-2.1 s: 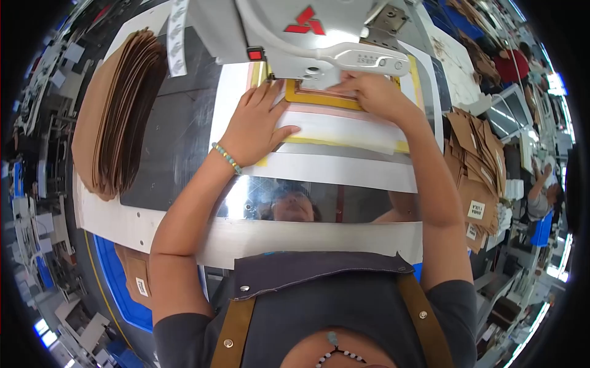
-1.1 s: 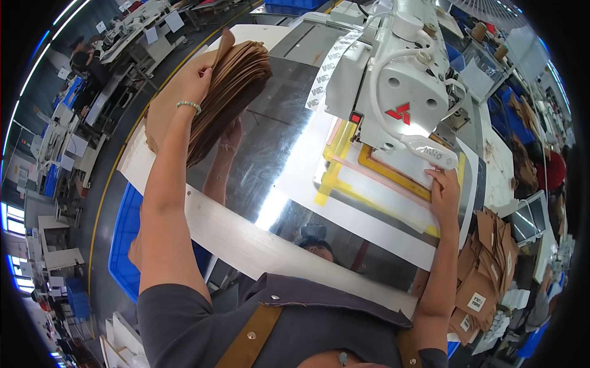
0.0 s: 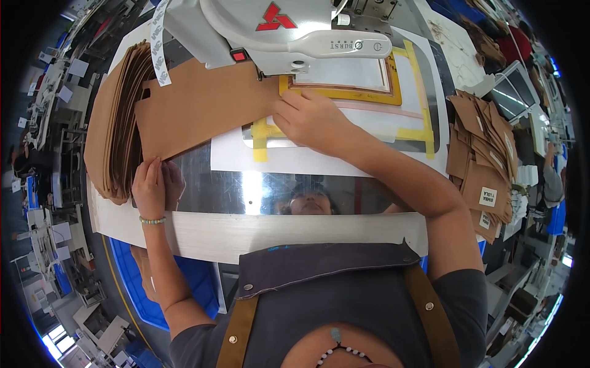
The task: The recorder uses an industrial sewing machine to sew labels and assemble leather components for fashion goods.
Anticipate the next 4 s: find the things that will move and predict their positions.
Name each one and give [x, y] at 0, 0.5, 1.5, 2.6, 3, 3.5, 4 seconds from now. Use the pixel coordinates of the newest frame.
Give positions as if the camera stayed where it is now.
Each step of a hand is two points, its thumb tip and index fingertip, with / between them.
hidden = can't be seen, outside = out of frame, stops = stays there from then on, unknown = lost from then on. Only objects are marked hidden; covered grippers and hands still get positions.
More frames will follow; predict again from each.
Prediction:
large brown fabric panel: [207, 103] [335, 77] stops
left hand: [157, 164]/[156, 158] [251, 109]/[264, 94] [243, 115]/[255, 98] [252, 120]/[257, 95] [256, 123]/[259, 98] [252, 121]/[255, 99] [243, 118]/[249, 98]
right hand: [291, 122]/[287, 120] [412, 116]/[411, 109] [416, 123]/[415, 111] [421, 115]/[418, 107] [427, 124]/[420, 112] [427, 127]/[418, 112] [439, 126]/[435, 113]

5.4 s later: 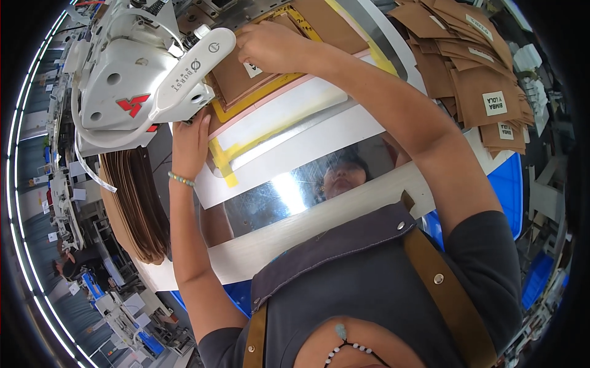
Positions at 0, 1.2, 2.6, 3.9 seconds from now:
brown pocket piece with white label: [254, 70] [257, 55] [265, 80] [276, 108]
left hand: [205, 121]/[204, 105] [204, 101]/[206, 82] [201, 105]/[198, 93] [255, 131]/[256, 105]
right hand: [253, 58]/[248, 63] [243, 92]/[230, 99] [243, 83]/[230, 90] [339, 72]/[309, 60]

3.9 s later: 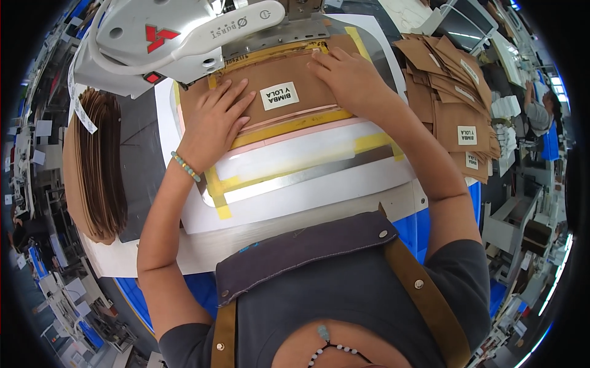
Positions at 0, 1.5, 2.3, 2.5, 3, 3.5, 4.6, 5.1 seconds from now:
brown pocket piece with white label: [278, 96] [186, 121] stops
left hand: [242, 118]/[250, 92] [242, 112]/[247, 90] [227, 109]/[229, 91] [214, 114]/[219, 92] [221, 151]/[230, 128] [218, 145]/[232, 125] [212, 100]/[220, 83] [175, 300]/[186, 293]
right hand: [334, 82]/[311, 64] [279, 94]/[257, 74] [272, 106]/[245, 86] [295, 104]/[269, 84] [256, 118]/[236, 109] [262, 116]/[241, 110] [294, 72]/[281, 62] [292, 70]/[277, 61]

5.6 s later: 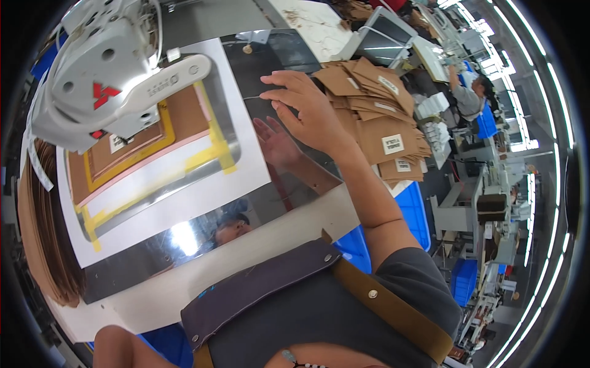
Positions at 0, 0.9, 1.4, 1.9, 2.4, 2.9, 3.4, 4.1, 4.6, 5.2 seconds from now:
large brown fabric panel: [136, 143] [136, 143] [196, 105] [176, 98] [88, 327] [146, 353] [145, 365] [119, 342] hidden hidden
brown pocket piece with white label: [124, 141] [124, 141] [200, 98] [192, 84] [101, 334] [151, 359] outside hidden hidden hidden
white backing sheet: hidden [191, 152] [190, 156] [193, 139] [205, 125] [206, 125] [224, 68] [185, 110] [186, 115] [181, 119]
right hand: [276, 104]/[264, 98] [209, 157]/[204, 149] [207, 152]/[208, 148] [214, 136]/[210, 130] [222, 119]/[218, 118] [221, 120]/[217, 118] [241, 63]/[237, 61] [199, 99]/[198, 99] [201, 102]/[201, 102] [196, 109]/[197, 109]

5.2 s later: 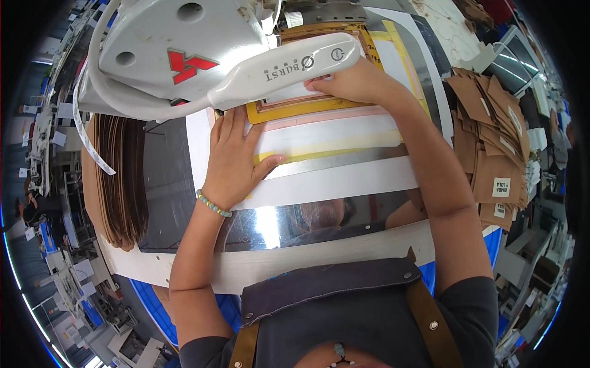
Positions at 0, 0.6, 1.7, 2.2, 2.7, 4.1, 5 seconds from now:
white backing sheet: [293, 91] [286, 91] [316, 79] [315, 76] [319, 74] [312, 79] [312, 79]
large brown fabric panel: hidden hidden hidden hidden hidden [97, 170] [188, 150]
left hand: [283, 157]/[261, 112] [281, 155]/[258, 111] [274, 148]/[256, 111] [277, 145]/[258, 110] [280, 144]/[261, 109] [95, 152]/[92, 147] [203, 198]/[203, 184]
right hand: [313, 84]/[313, 84] [305, 88]/[303, 86] [369, 84]/[368, 85] [374, 79]/[369, 78] [377, 77]/[379, 83] outside [279, 178]/[262, 167]

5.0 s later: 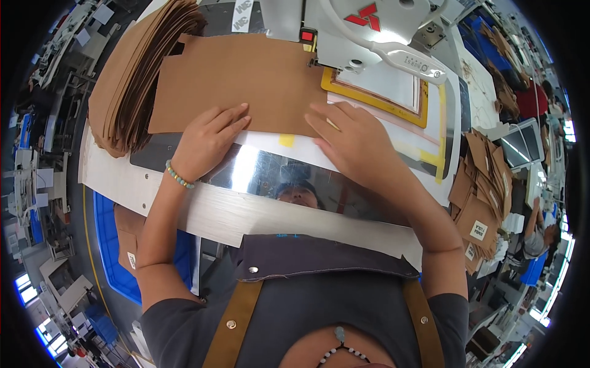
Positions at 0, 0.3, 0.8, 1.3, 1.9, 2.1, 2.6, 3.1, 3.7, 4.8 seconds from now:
large brown fabric panel: [238, 85] [241, 83] [243, 80] [315, 81] [369, 84] stops
left hand: [231, 133]/[241, 119] [185, 128]/[187, 121] [174, 120]/[174, 115] [229, 94]/[239, 83] [278, 89]/[292, 81] [279, 89]/[294, 80] [277, 104]/[294, 79] [286, 108]/[294, 83] [322, 140]/[345, 113] [295, 87]/[303, 77]
right hand: [324, 140]/[316, 124] [309, 144]/[304, 138] [321, 131]/[320, 130] [394, 134]/[393, 127] [434, 148]/[434, 137] [434, 147]/[434, 137] [428, 152]/[429, 135] [431, 153]/[430, 135] [470, 164]/[475, 154] [386, 72]/[379, 67]

